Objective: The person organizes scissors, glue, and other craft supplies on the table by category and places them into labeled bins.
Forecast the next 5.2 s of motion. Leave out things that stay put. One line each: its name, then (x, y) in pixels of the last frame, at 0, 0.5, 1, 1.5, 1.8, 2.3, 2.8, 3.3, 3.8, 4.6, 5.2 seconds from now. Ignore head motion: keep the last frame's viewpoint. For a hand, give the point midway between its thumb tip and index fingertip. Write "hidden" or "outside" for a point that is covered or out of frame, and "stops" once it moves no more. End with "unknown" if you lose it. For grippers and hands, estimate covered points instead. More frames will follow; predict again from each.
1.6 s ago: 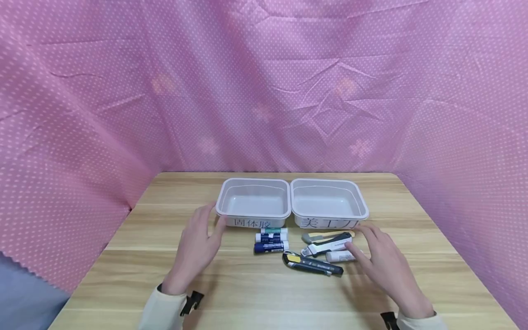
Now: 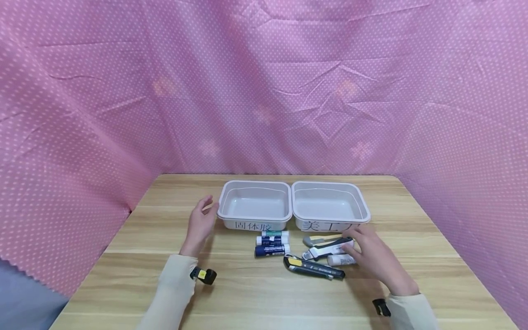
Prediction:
white glue stick: (342, 259) (342, 259) (342, 259) (342, 259) (344, 261) (344, 262) (346, 259) (338, 243) (325, 234) (306, 217) (295, 210)
right hand: (338, 241) (339, 250) (340, 257) (341, 257) (343, 259) (343, 263) (345, 260) (337, 246) (323, 235) (305, 219) (295, 213)

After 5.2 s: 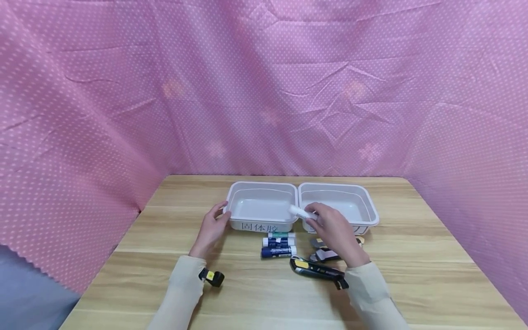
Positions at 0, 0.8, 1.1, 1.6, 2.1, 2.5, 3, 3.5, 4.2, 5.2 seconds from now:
white glue stick: (303, 214) (296, 208) (292, 209) (290, 210) (288, 217) (283, 220) (275, 224) (275, 224) (275, 224) hidden
right hand: (301, 216) (294, 211) (290, 211) (287, 211) (286, 211) (284, 212) (280, 212) (272, 217) (269, 224) (272, 250)

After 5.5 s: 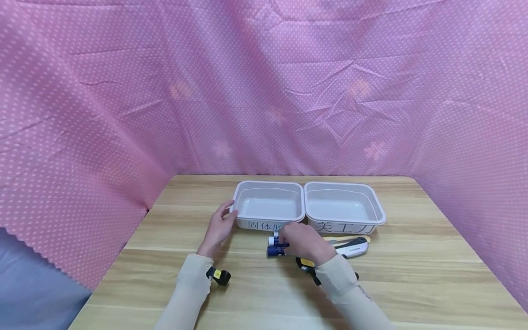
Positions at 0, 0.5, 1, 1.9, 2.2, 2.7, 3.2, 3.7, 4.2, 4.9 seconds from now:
blue glue stick with blue cap: (283, 250) (283, 249) (283, 250) (280, 244) (279, 240) (276, 236) (275, 227) (279, 217) (282, 212) (286, 208)
right hand: (281, 249) (282, 248) (282, 247) (278, 245) (276, 241) (273, 236) (272, 228) (276, 219) (280, 214) (284, 210)

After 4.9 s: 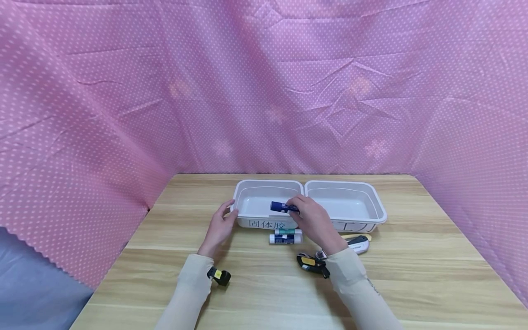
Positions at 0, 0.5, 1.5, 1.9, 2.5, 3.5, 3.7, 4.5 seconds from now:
right hand: (284, 209) (286, 210) (285, 213) (285, 213) (281, 215) (274, 231) (273, 235) (272, 240)

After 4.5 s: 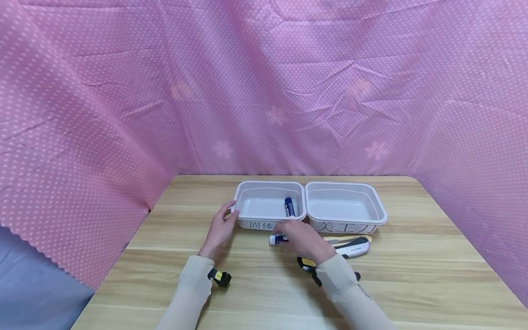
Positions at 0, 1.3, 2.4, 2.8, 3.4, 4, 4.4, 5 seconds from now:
navy glue stick with white cap: (283, 240) (282, 244) (274, 232) (271, 223) (279, 209) (284, 203) (284, 207) (285, 210)
right hand: (273, 241) (277, 244) (268, 235) (267, 225) (274, 212) (280, 206) (280, 209) (279, 212)

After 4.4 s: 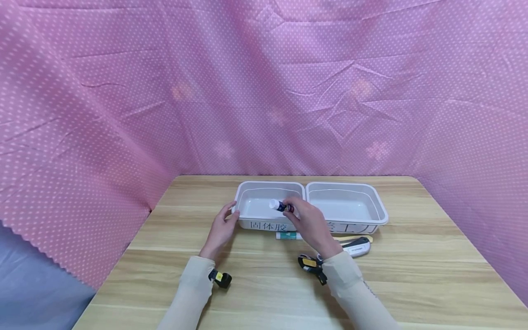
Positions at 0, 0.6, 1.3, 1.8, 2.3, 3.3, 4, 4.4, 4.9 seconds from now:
right hand: (280, 209) (280, 211) (279, 211) (275, 220) (271, 231) (276, 241) (277, 243) stops

